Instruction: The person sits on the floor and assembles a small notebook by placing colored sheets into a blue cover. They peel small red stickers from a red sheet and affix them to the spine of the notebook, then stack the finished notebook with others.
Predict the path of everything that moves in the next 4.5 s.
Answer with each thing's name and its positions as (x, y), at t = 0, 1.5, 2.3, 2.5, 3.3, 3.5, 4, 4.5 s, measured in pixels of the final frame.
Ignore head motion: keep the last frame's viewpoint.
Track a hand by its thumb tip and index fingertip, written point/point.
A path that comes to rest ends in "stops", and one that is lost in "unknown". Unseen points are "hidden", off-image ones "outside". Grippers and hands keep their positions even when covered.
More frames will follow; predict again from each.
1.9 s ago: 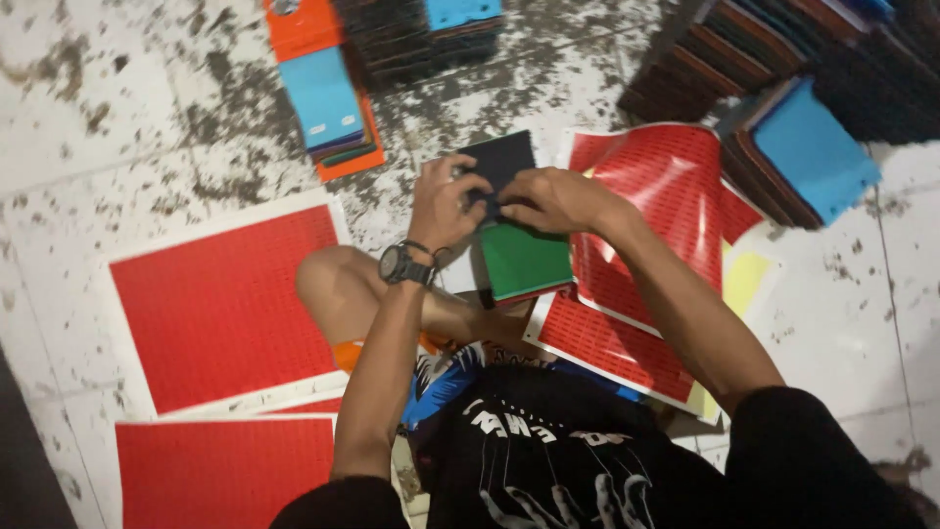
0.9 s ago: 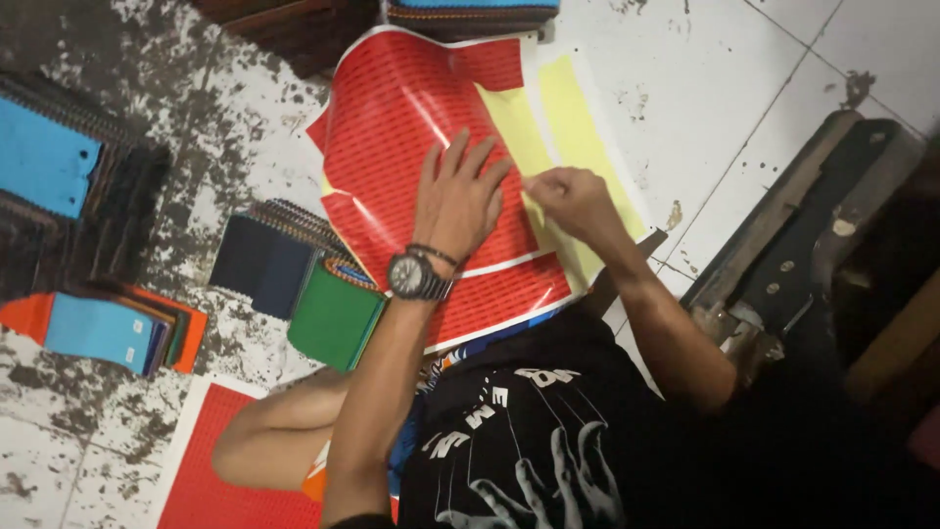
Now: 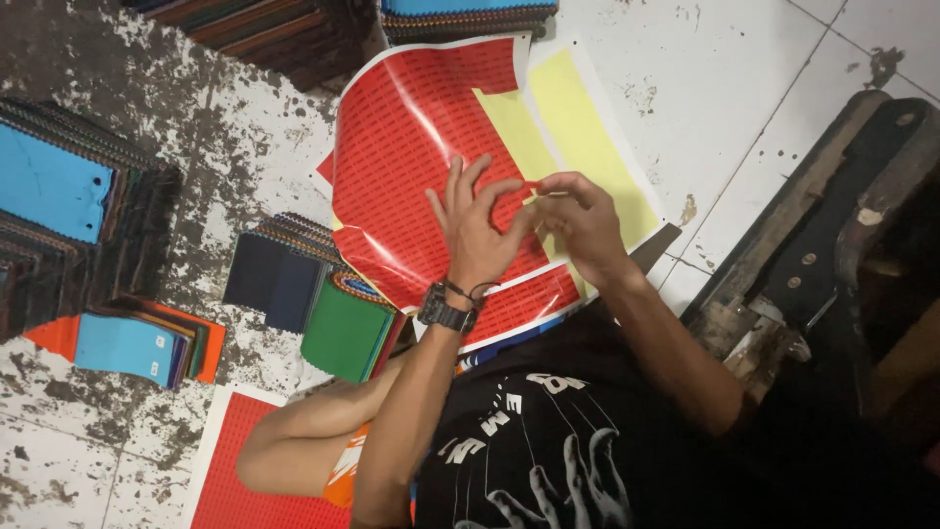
left hand: (532, 210)/(522, 185) (507, 194)/(488, 148) (510, 198)/(517, 125) (524, 176)/(465, 116) (504, 168)/(466, 105) (506, 186)/(482, 117) (503, 191)/(483, 124) (480, 194)/(403, 142)
right hand: (540, 199)/(542, 185) (519, 192)/(527, 185) (527, 175)/(537, 171) (543, 178)/(536, 161) (519, 180)/(520, 173) (510, 187)/(517, 177) (516, 185)/(519, 176) (505, 185)/(488, 181)

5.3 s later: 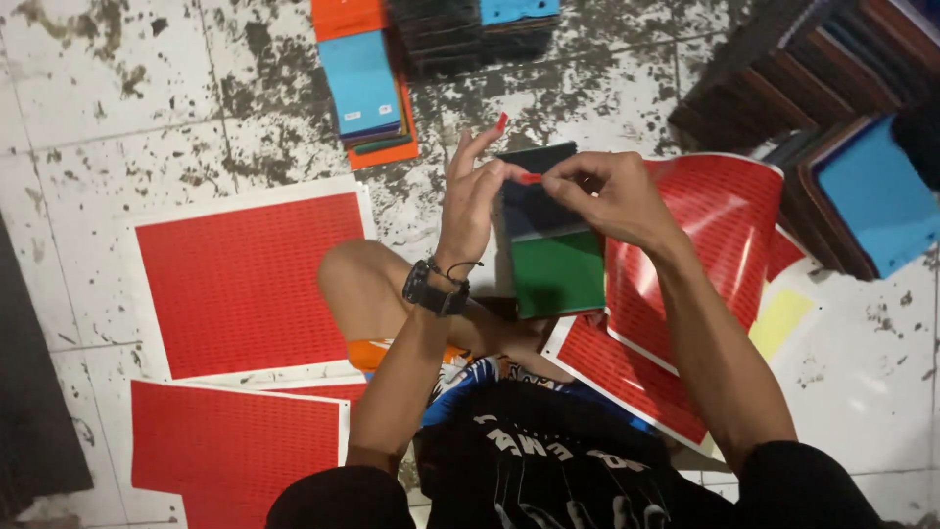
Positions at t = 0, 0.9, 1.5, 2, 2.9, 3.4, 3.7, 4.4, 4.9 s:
small red sticker: (529, 178) (511, 165) (507, 161) (506, 164) hidden hidden hidden hidden hidden
small red sticker: (502, 121) hidden hidden (481, 154) (502, 167) (513, 165) (508, 165) hidden hidden
left hand: (495, 163)/(530, 175) (476, 199)/(486, 185) (486, 198)/(504, 172) (470, 198)/(478, 145) (479, 194)/(488, 145) (478, 192)/(485, 155) (471, 197)/(493, 170) (477, 198)/(500, 171) (465, 194)/(469, 147)
right hand: (547, 186)/(543, 179) (525, 172)/(527, 175) (524, 172)/(537, 166) (525, 153)/(533, 161) (529, 187)/(526, 175) (522, 163)/(523, 170) (520, 166)/(521, 172) (531, 161)/(530, 151) (538, 188)/(531, 187)

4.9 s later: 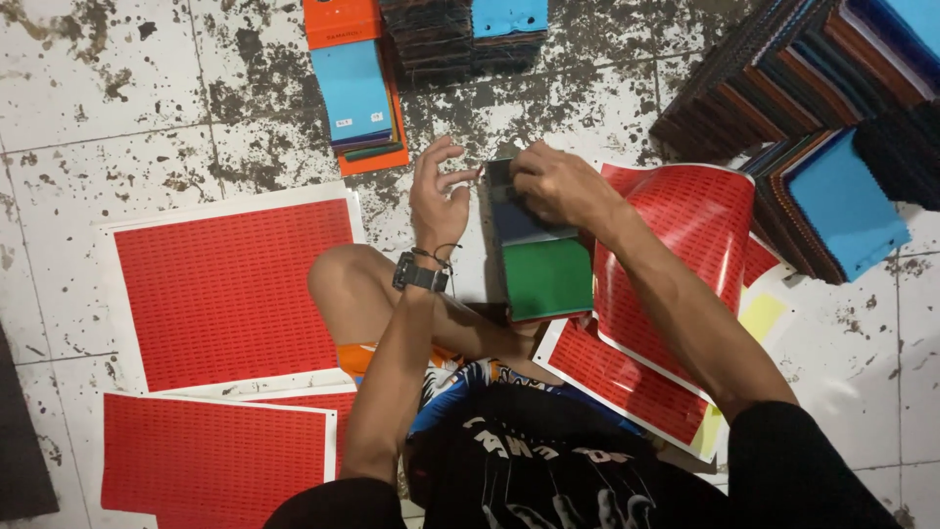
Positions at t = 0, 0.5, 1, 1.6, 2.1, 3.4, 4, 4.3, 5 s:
small red sticker: (480, 172) (496, 175) (501, 169) (500, 169) (498, 170) hidden hidden hidden hidden
left hand: (457, 195)/(461, 149) (479, 188)/(483, 144) (461, 202)/(481, 178) (466, 189)/(490, 175) (459, 197)/(478, 162) (484, 183)/(492, 148) (474, 193)/(497, 177) (478, 201)/(495, 174) (471, 189)/(482, 163)
right hand: (528, 191)/(521, 190) (510, 185)/(507, 184) (513, 175)/(511, 177) (509, 182)/(518, 182) (522, 161)/(528, 166) (509, 179)/(511, 180) (510, 172)/(515, 174) (519, 172)/(529, 166) (521, 162)/(532, 167)

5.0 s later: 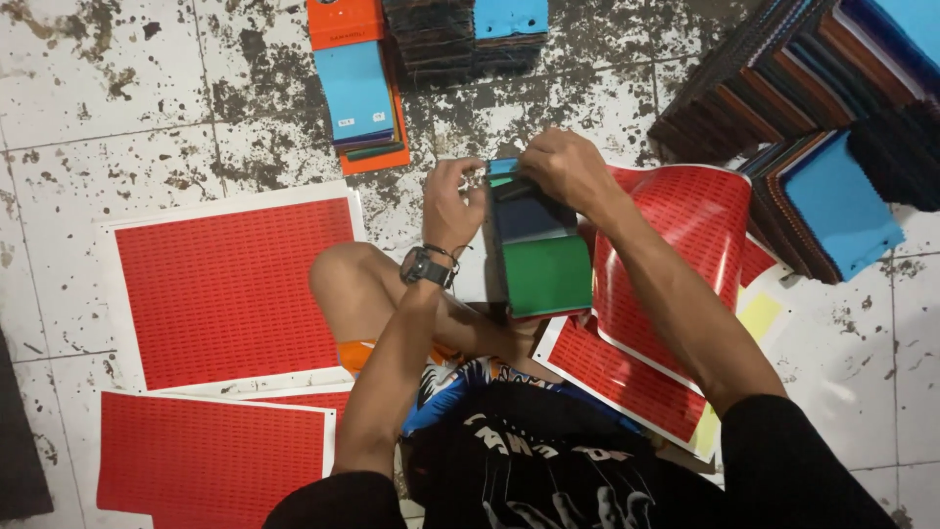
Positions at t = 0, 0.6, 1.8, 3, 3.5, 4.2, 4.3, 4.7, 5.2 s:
fabric swatch book with blue cover: (542, 237) (542, 235) (535, 238) (545, 255) (540, 247) (534, 213) (533, 215) stops
left hand: (472, 189)/(483, 164) (489, 176)/(497, 164) (504, 196)/(507, 166) (536, 242)/(567, 228) (537, 226)/(557, 220) (522, 178)/(519, 132) (523, 175)/(515, 135) (516, 164)/(529, 145) (527, 155)/(497, 128)
right hand: (522, 163)/(532, 168) (552, 233)/(500, 161) (567, 275)/(548, 252) (556, 344)/(555, 314) (552, 328)/(561, 260) (549, 200)/(586, 137) (528, 195)/(545, 137) (532, 194)/(566, 138) (535, 216)/(553, 208)

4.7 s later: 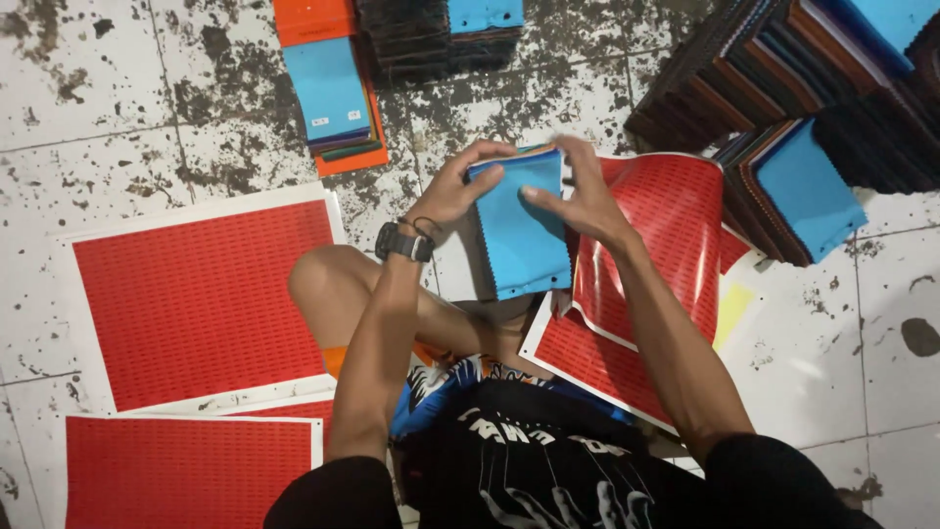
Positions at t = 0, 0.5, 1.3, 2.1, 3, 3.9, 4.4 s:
fabric swatch book with blue cover: (523, 223) (523, 221) (532, 218) (521, 228) outside outside outside
left hand: (504, 165)/(516, 146) (514, 155)/(482, 128) (487, 216)/(457, 208) (533, 260)/(486, 239) (497, 65)/(452, 20) (478, 15)/(471, 30) (475, 17)/(452, 42)
right hand: (521, 195)/(551, 137) (525, 217)/(542, 208) (540, 189)/(547, 182) (537, 179)/(549, 176) outside outside outside

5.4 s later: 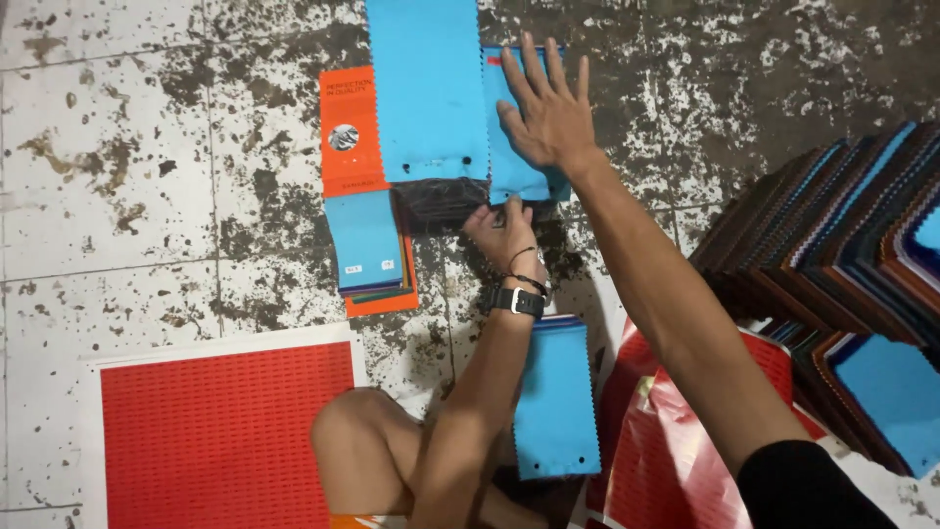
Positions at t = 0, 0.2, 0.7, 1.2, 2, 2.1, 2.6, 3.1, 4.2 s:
stack of fabric swatches with blue top: (890, 394) (890, 394) (890, 394) (890, 394) (890, 394) (890, 394) (874, 375) (873, 379) (866, 388)
left hand: (514, 197)/(491, 207) (515, 195)/(492, 208) (510, 182)/(490, 203) (474, 292)/(465, 273) (524, 374)/(479, 338) (524, 374)/(495, 336) (858, 410)/(845, 342) (900, 328)/(869, 320) (876, 351)/(825, 319)
right hand: (499, 100)/(504, 48) (495, 100)/(498, 48) (491, 109)/(493, 60) (579, 249)/(583, 231) (543, 345)/(575, 316) (563, 372)/(592, 325) outside outside/(905, 409) outside/(888, 391)

